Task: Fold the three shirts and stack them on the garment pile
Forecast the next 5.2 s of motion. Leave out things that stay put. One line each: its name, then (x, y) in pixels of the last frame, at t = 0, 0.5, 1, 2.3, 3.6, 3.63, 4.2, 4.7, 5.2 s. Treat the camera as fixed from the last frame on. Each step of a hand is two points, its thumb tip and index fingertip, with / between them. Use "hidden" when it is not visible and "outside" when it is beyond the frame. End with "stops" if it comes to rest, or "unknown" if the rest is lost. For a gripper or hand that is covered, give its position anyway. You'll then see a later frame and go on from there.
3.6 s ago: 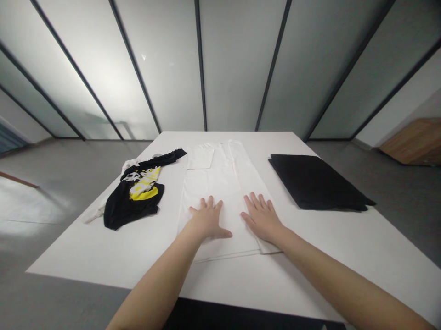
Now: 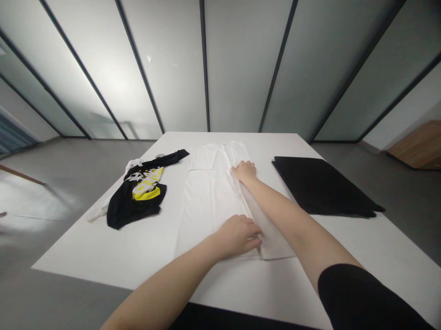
white shirt: (224, 192) (223, 191) (223, 192) (229, 217) (224, 205) (224, 205) (225, 202) (227, 203) (234, 201)
left hand: (261, 243)/(261, 239) (259, 243)/(265, 242) (244, 227)/(244, 218) (210, 198)/(205, 201) (188, 179)/(186, 177) (187, 179)/(186, 176) (185, 171)/(176, 170) (185, 170)/(181, 165) (195, 167)/(192, 171)
right hand: (233, 168)/(240, 167) (234, 165)/(235, 166) (238, 173)/(238, 170) (251, 195)/(253, 188) (233, 189)/(233, 180) (232, 193)/(232, 183) (212, 286)/(206, 284) (207, 298)/(215, 288) (255, 259)/(244, 262)

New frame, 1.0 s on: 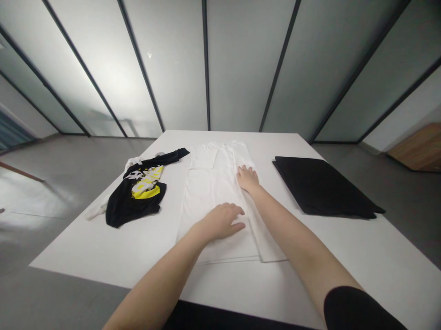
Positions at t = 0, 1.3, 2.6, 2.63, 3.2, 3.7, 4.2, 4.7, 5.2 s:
white shirt: (223, 192) (229, 216) (224, 205) (224, 204) (225, 202) (228, 202) (235, 200) (246, 199) (243, 200)
left hand: (244, 226)/(244, 218) (210, 197)/(205, 200) (188, 178)/(186, 176) (188, 177)/(186, 175) (185, 169)/(176, 169) (185, 169)/(181, 164) (195, 166)/(192, 170) (228, 173)/(228, 168) (219, 174)/(221, 173)
right hand: (239, 173)/(238, 169) (251, 195)/(253, 188) (233, 188)/(233, 179) (233, 192)/(232, 182) (212, 285)/(205, 284) (207, 297)/(215, 287) (255, 259)/(244, 262) (278, 240)/(277, 234) (273, 256)/(264, 247)

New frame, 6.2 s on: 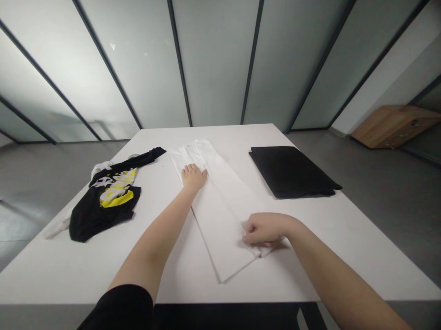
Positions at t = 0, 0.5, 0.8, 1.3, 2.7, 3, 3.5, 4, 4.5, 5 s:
white shirt: (220, 194) (219, 195) (219, 193) (217, 192) (215, 192) (214, 192) (215, 192) (215, 192) (212, 192) (208, 191)
left hand: (204, 171)/(196, 166) (207, 170)/(195, 163) (207, 167)/(197, 160) (206, 164)/(198, 159) (210, 172)/(204, 165) (188, 166)/(197, 162) (189, 167)/(199, 167) (208, 172)/(200, 166) (211, 175)/(202, 165) (208, 168)/(204, 166)
right hand: (244, 242)/(255, 246) (217, 235)/(213, 213) (214, 254)/(207, 222) (212, 276)/(196, 242) (210, 257)/(203, 259) (197, 203)/(192, 203) (200, 264)/(187, 227) (216, 224)/(208, 216) (218, 225)/(218, 225) (222, 216)/(216, 220)

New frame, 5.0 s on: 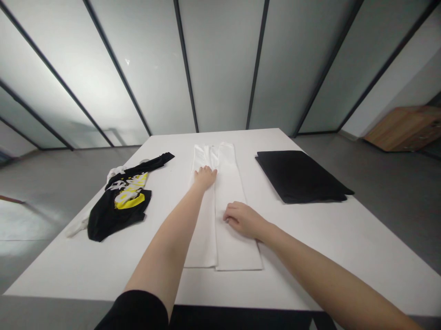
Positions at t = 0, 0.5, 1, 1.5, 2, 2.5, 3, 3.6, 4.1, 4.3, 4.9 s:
white shirt: (216, 195) (215, 196) (214, 195) (214, 196) (214, 196) (214, 196) (214, 196) (215, 197) (214, 194) (213, 196) (215, 206)
left hand: (215, 172)/(211, 170) (219, 177)/(217, 172) (223, 280)/(218, 261) (222, 274)/(217, 271) (218, 274)/(217, 271) (217, 272)/(217, 268) (219, 273)/(222, 266) (217, 276)/(221, 269) (223, 282)/(221, 266) (226, 275)/(224, 257) (225, 190)/(220, 184)
right hand: (230, 220)/(224, 223) (229, 216)/(226, 211) (226, 210)/(227, 210) (219, 200)/(213, 201) (220, 201)/(216, 203) (217, 197)/(216, 199) (221, 189)/(217, 187) (215, 188)/(216, 178) (215, 174)/(214, 168) (219, 176)/(219, 169) (230, 180)/(226, 173)

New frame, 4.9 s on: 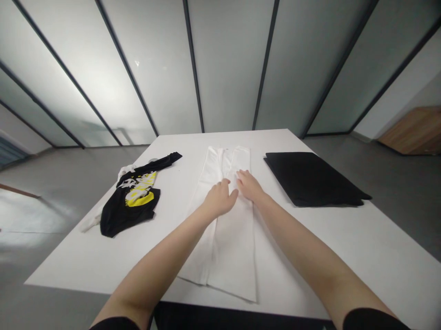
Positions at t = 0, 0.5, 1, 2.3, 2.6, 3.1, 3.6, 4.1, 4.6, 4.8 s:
white shirt: (223, 206) (218, 208) (207, 218) (207, 223) stops
left hand: (235, 191)/(228, 185) (229, 186)/(217, 177) (217, 212)/(213, 196) (217, 206)/(214, 207) (214, 208)/(212, 207) (213, 206)/(212, 208) (213, 204)/(213, 201) (213, 206)/(211, 196) (202, 193)/(203, 196) (199, 194)/(199, 193)
right hand: (238, 180)/(234, 174) (236, 186)/(235, 179) (230, 208)/(239, 216) (232, 176)/(230, 173) (232, 174)/(230, 173) (234, 172)/(232, 173) (240, 175)/(238, 176) (241, 176)/(240, 176) (208, 188)/(203, 185) (214, 180)/(212, 173)

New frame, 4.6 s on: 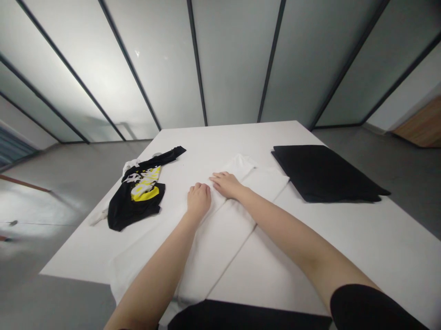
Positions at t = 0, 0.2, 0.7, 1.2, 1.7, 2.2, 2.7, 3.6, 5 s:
left hand: (208, 188)/(208, 191) (205, 189)/(204, 188) (203, 183)/(203, 187) (205, 184)/(205, 186) (210, 192)/(203, 181) (218, 196)/(214, 184) (220, 195)/(210, 182) (220, 197)/(209, 183) (225, 204)/(225, 190)
right hand: (214, 183)/(208, 179) (219, 175)/(218, 168) (229, 165)/(227, 164) (225, 163)/(228, 162) (208, 181)/(207, 173) (228, 163)/(231, 157) (217, 170)/(219, 161) (224, 195)/(220, 184) (249, 183)/(249, 185)

